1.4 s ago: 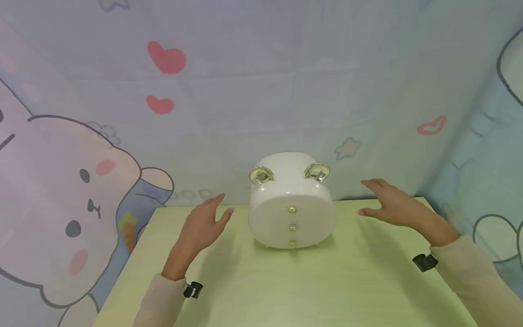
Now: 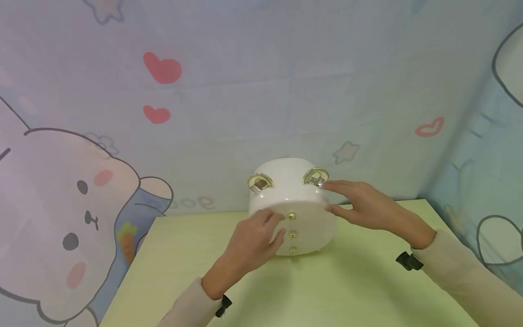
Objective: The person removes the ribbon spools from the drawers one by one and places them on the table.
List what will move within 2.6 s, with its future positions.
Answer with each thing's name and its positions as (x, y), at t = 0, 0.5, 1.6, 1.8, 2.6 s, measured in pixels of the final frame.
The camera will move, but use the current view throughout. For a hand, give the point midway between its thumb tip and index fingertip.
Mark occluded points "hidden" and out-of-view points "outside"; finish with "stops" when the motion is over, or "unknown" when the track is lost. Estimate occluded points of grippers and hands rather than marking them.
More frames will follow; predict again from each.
left hand: (280, 221) (288, 218) (290, 215) stops
right hand: (320, 196) (311, 202) stops

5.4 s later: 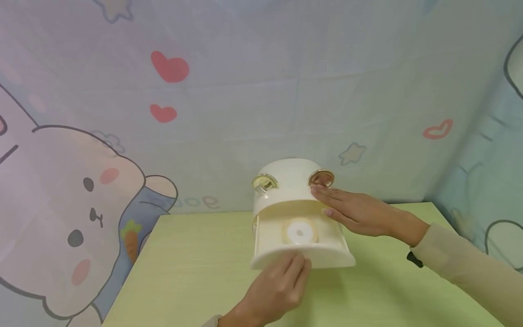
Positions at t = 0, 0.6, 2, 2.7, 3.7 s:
left hand: (300, 257) (302, 263) (303, 274) (292, 250) (297, 230)

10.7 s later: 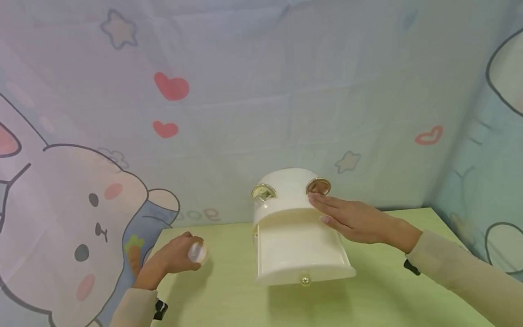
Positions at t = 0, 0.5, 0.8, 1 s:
cream ribbon spool with white center: (197, 253) (194, 260) stops

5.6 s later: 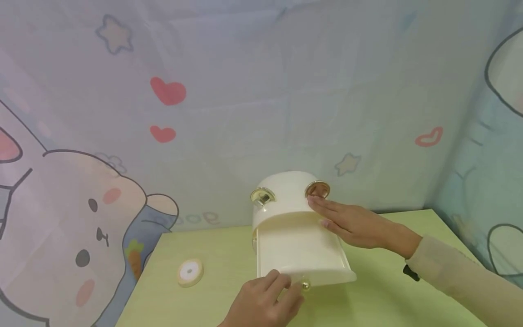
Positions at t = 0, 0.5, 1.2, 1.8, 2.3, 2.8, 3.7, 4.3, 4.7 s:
white top drawer with gold knob: (303, 259) (303, 259) (303, 260) (303, 260) (304, 260) (302, 256) (300, 246) (297, 239) (297, 234)
left hand: (293, 282) (313, 303) (310, 291) (306, 283) (305, 279) (300, 270) (296, 256) (296, 244) (295, 239)

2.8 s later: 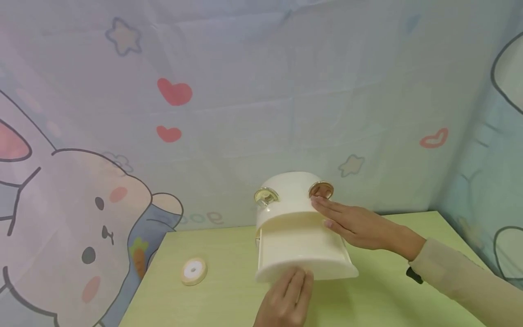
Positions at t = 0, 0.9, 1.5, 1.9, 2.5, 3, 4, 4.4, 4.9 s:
white top drawer with gold knob: (305, 255) (303, 245) (301, 239) (300, 233) (299, 229) stops
left hand: (303, 269) (299, 255) (299, 244) (298, 239) (296, 230) (296, 226) (295, 227) (296, 237) (296, 244)

